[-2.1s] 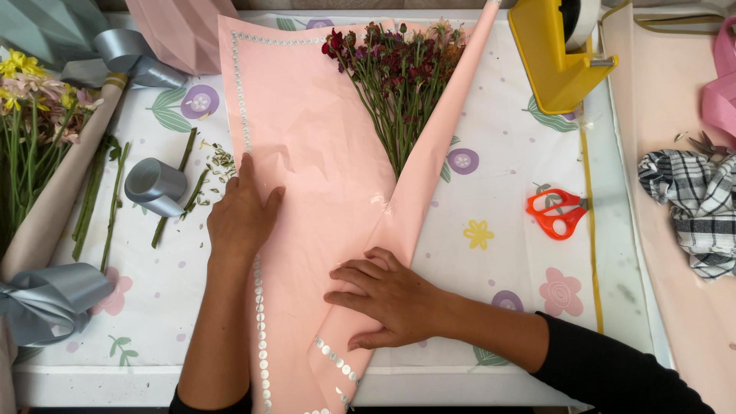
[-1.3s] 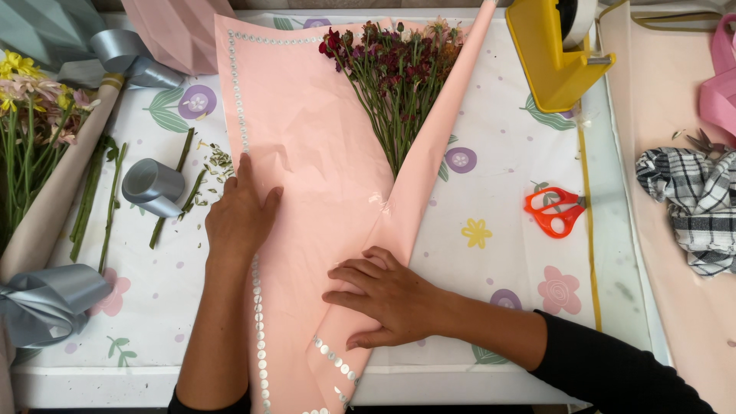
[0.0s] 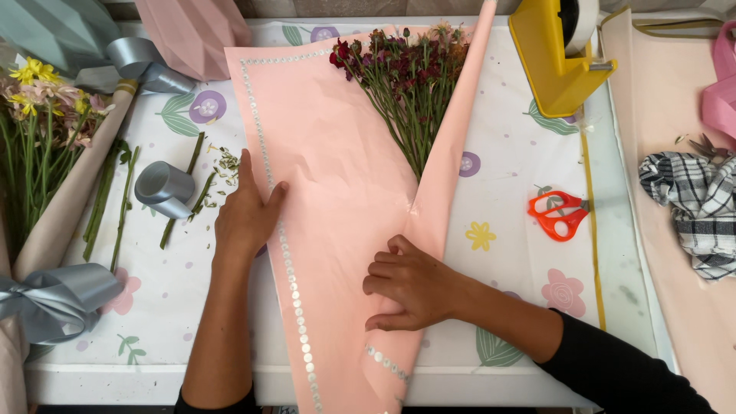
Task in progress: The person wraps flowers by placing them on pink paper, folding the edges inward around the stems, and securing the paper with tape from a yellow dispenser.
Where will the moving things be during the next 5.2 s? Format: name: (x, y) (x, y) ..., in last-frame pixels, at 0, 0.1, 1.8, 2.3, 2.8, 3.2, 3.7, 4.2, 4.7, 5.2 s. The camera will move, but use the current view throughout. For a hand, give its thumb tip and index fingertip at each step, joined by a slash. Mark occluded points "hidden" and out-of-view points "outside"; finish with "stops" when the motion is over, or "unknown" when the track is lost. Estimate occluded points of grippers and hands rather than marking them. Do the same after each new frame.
pink wrapping paper with silver dotted border: (359, 210) (360, 210) (367, 198) (371, 199) (370, 199) (369, 199) (369, 202) (366, 202) (386, 203) (396, 207)
left hand: (281, 188)/(243, 157) (283, 190)/(244, 158) (277, 183)/(221, 142) (275, 188)/(271, 155) (268, 192)/(282, 159) (286, 190)/(236, 154) (290, 185)/(278, 153) (311, 219)/(281, 172) (331, 211)/(308, 154) (352, 194)/(327, 147)

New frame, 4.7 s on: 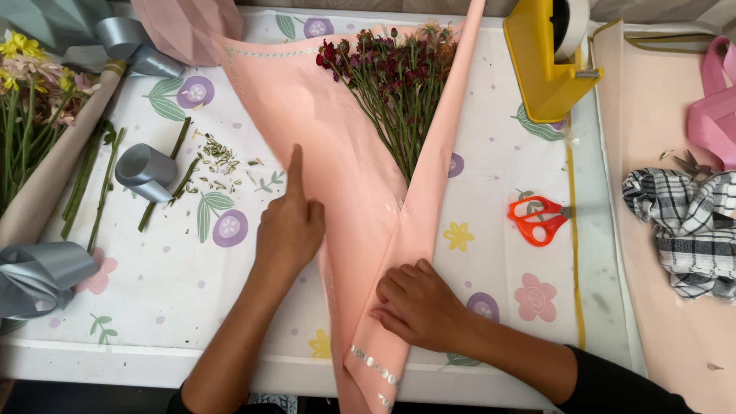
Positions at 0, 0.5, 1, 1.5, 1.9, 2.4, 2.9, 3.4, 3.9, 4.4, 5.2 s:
pink wrapping paper with silver dotted border: (366, 201) (375, 206) (358, 209) (356, 209) (380, 209) (399, 208) (396, 208) (395, 204) (395, 206) (395, 206) (396, 196)
left hand: (310, 206)/(290, 148) (332, 191)/(312, 143) (308, 261)/(257, 220) (339, 328)/(338, 286) (353, 318)/(374, 257) (472, 322)/(417, 256) (476, 319)/(418, 253) (455, 322)/(415, 260) (443, 322)/(426, 267) (443, 324)/(418, 266) (367, 180)/(372, 139)
right hand: (373, 308)/(394, 304) (381, 331)/(383, 308) (396, 291)/(384, 278) (392, 285)/(386, 256) (401, 287)/(393, 247) (470, 268)/(457, 230) (584, 276)/(528, 235) (485, 296)/(493, 246) (509, 280)/(535, 233) (447, 250)/(463, 204) (441, 260)/(421, 258)

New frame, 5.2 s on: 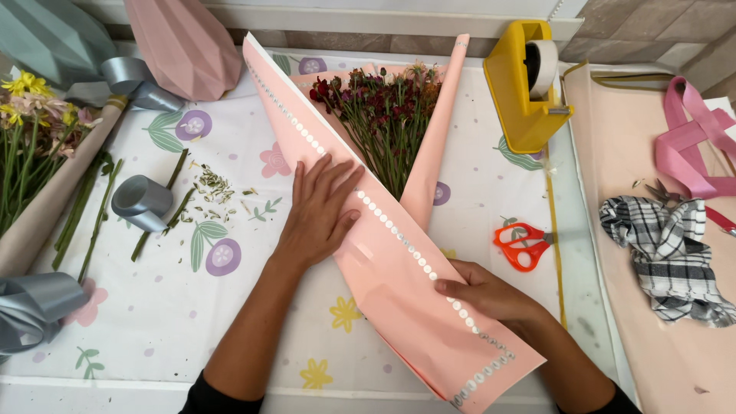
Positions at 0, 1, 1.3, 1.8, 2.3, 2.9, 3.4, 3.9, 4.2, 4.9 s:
pink wrapping paper with silver dotted border: (388, 224) (379, 229) (382, 227) (385, 226) (385, 225) (380, 225) (374, 231) (371, 233) (367, 230) (364, 236)
left hand: (360, 208)/(365, 170) (291, 183)/(255, 152) (297, 189)/(261, 157) (379, 226)/(356, 169) (377, 226)/(362, 173) (392, 266)/(392, 202) (384, 277)/(375, 223) (352, 261)/(354, 226) (322, 280)/(315, 255) (357, 216)/(339, 217)
right hand: (432, 286)/(413, 284) (447, 332)/(473, 325) (481, 291)/(468, 284) (454, 270)/(444, 246) (451, 301)/(428, 240) (429, 293)/(404, 277) (399, 334)/(383, 328) (380, 364)/(362, 330) (367, 402)/(353, 327) (381, 353)/(371, 291)

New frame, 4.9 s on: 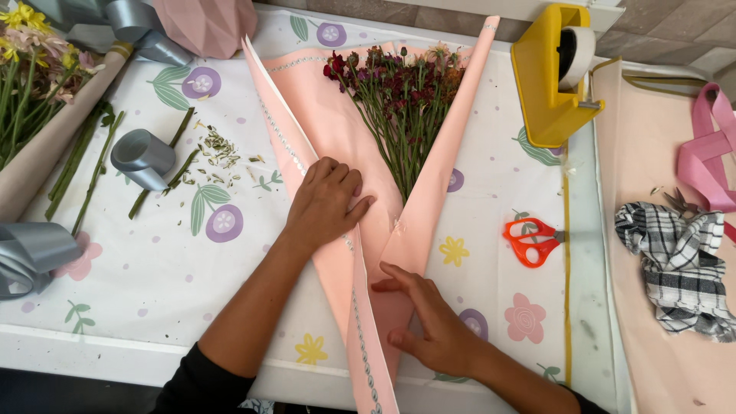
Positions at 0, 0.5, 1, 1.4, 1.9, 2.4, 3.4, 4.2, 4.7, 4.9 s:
pink wrapping paper with silver dotted border: (377, 216) (376, 218) (374, 217) (374, 218) (372, 217) (352, 218) (349, 234) (367, 233) (373, 238) (374, 236)
left hand: (370, 196)/(351, 195) (369, 194)/(355, 194) (366, 197)/(356, 189) (363, 198)/(352, 221) (363, 225)/(343, 249) (275, 309)/(238, 283) (338, 373)/(301, 322) (423, 384)/(430, 322) (334, 349)/(370, 307) (323, 311)/(355, 288)
right hand: (387, 337)/(380, 274) (382, 317)/(395, 309) (358, 362)/(369, 356) (358, 375)/(339, 351) (348, 375)/(337, 358) (349, 360)/(344, 355) (354, 369)/(355, 374) (373, 310)/(372, 284) (386, 311)/(380, 300) (388, 312)/(380, 301)

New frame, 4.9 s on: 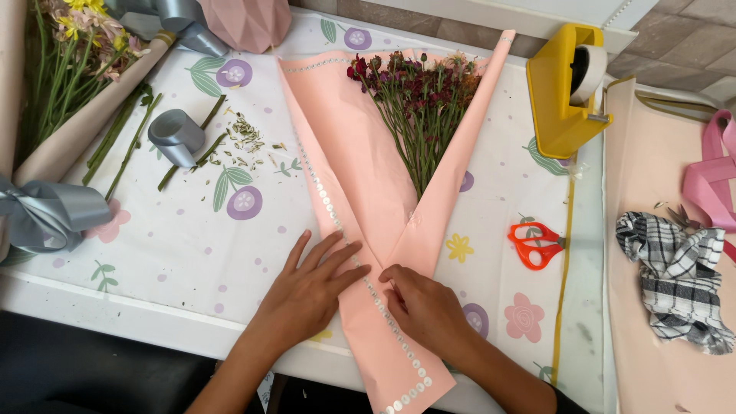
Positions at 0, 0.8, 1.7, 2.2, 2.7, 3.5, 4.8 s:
pink wrapping paper with silver dotted border: (385, 222) (405, 207) (398, 209) (398, 210) (397, 208) (399, 210) (427, 214)
left hand: (332, 287)/(364, 267) (397, 257)/(403, 239) (411, 241)/(399, 218) (412, 237)/(399, 216) (410, 236)/(396, 214) (409, 228)/(390, 214) (404, 261)/(416, 212)
right hand: (393, 295)/(386, 285) (406, 301)/(414, 292) (425, 310)/(403, 265) (412, 308)/(427, 277) (442, 380)/(450, 329) (469, 346)/(471, 355) (464, 339)/(490, 288)

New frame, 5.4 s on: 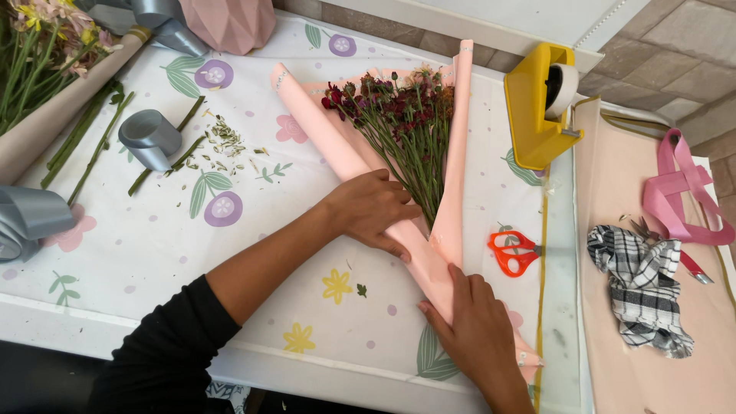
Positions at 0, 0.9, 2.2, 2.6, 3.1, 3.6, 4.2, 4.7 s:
pink wrapping paper with silver dotted border: (419, 221) (426, 226) (425, 219) (419, 223) (413, 219) (399, 204) (400, 198) (384, 187)
bunch of dark red flowers: (403, 129) (404, 135) (415, 126) (408, 125) (403, 122) (407, 100) (419, 99) (396, 86)
left hand: (409, 260)/(410, 213) (407, 202)/(374, 189) (405, 165)/(391, 158) (436, 250)/(434, 233) (439, 231)/(423, 222) (387, 196)/(353, 184) (410, 201)/(399, 198) (393, 182)/(389, 181)
right hand: (425, 305)/(452, 270) (465, 283)/(470, 291) (455, 274)/(454, 267) (447, 268)/(444, 280) (445, 260)/(440, 272) (421, 226)/(417, 225) (403, 268)/(394, 274) (394, 290)/(393, 261)

